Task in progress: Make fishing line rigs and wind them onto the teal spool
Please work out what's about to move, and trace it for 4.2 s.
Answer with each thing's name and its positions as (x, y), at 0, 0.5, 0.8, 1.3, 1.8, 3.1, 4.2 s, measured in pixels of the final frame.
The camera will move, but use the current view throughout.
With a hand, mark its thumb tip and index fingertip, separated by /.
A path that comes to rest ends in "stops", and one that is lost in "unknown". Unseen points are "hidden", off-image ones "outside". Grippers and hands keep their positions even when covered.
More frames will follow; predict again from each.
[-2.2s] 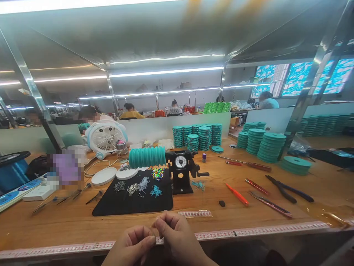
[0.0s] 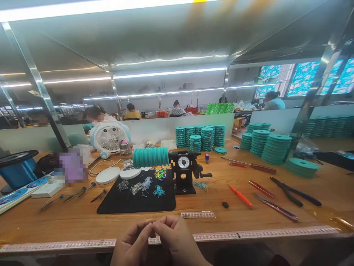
thin clear fishing line: (152, 224) (154, 216) (158, 219) (158, 222) (159, 215) (151, 219) (154, 222)
small metal swivel: hidden hidden hidden (136, 194) (147, 199) (150, 218) (153, 224)
right hand: (152, 223)/(156, 233) (156, 219)/(160, 230) (158, 220)/(160, 230) (157, 222)/(158, 233) (159, 216)/(162, 225) (154, 221)/(154, 230) (154, 218)/(157, 225)

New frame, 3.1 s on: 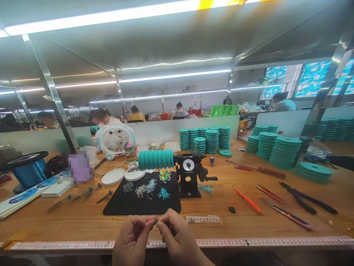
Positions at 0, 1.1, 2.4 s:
small metal swivel: (155, 220) (159, 227) hidden
left hand: (152, 222)/(148, 224) (157, 230)/(156, 232) unknown

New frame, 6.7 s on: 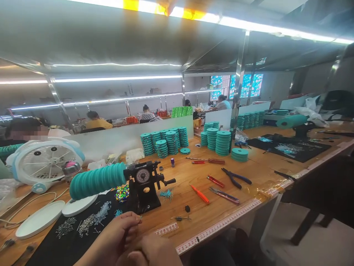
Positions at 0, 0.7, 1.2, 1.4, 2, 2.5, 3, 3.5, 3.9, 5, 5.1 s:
thin clear fishing line: (137, 235) (146, 224) (149, 216) (147, 217) (145, 216) (144, 217) (145, 218) (143, 208) (146, 203) (148, 215) (146, 217)
left hand: (143, 218)/(135, 224) (142, 217)/(132, 225) (145, 215)/(136, 224) (145, 215)/(136, 224) (147, 212)/(136, 221) (144, 213)/(141, 226) (147, 212)/(141, 224) (145, 213)/(147, 221) (139, 218)/(150, 214) (144, 213)/(143, 223) (144, 213)/(143, 223)

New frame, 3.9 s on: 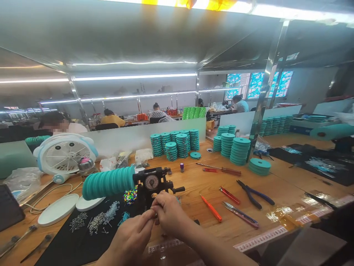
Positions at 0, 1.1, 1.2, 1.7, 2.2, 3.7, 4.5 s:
thin clear fishing line: (154, 211) (156, 225) (154, 228) (152, 222) (150, 216) (146, 225) (143, 226)
left hand: (146, 226)/(158, 223) (152, 223)/(151, 234) (152, 223)/(151, 233) (151, 224)/(148, 235) (148, 223)/(152, 229) (149, 224)/(148, 237) (145, 225)/(137, 233)
right hand: (157, 208)/(155, 215) (161, 222)/(162, 228) (159, 228)/(159, 233) (161, 229)/(155, 236) (154, 210)/(153, 217) (153, 235)/(149, 242) (151, 239)/(144, 235)

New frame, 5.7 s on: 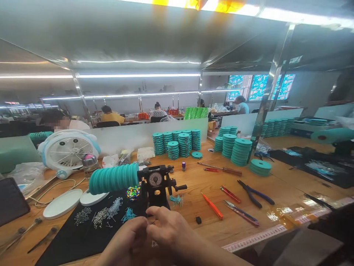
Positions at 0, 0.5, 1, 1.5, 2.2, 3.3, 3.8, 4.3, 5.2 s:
thin clear fishing line: (148, 220) (153, 213) (147, 220) (153, 215) (145, 221) (147, 221) (150, 217) (148, 222) (148, 228)
left hand: (150, 222)/(144, 229) (149, 226)/(155, 232) (149, 220)/(147, 226) (148, 229)/(156, 234) (159, 231)/(156, 232) (158, 227)/(156, 233) (153, 232)/(151, 239) unknown
right hand: (154, 235)/(151, 232) (156, 205)/(153, 210) (153, 234)/(150, 238) (155, 208)/(152, 214) (152, 235)/(146, 238) (152, 229)/(148, 230) (154, 214)/(149, 216) (151, 230)/(148, 229) (148, 235)/(147, 241)

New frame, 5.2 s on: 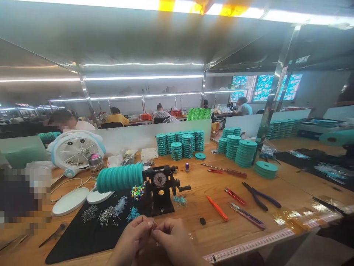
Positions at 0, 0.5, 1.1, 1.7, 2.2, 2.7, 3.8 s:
thin clear fishing line: (153, 227) (154, 216) (155, 226) (156, 225) (163, 210) (164, 211) (165, 215)
small metal swivel: (154, 224) (154, 224) (154, 224) (156, 223) (162, 210) (164, 212) (165, 215)
left hand: (155, 221)/(150, 229) (149, 229)/(157, 229) (154, 221)/(149, 230) (156, 222)/(155, 233) (162, 216)/(165, 220) (166, 213)/(168, 218) (169, 217)/(164, 223)
right hand: (153, 234)/(152, 239) (158, 215)/(154, 218) (155, 226)/(162, 228) (157, 234)/(157, 242) (168, 210)/(167, 216) (168, 207)/(168, 213) (164, 218)/(163, 212)

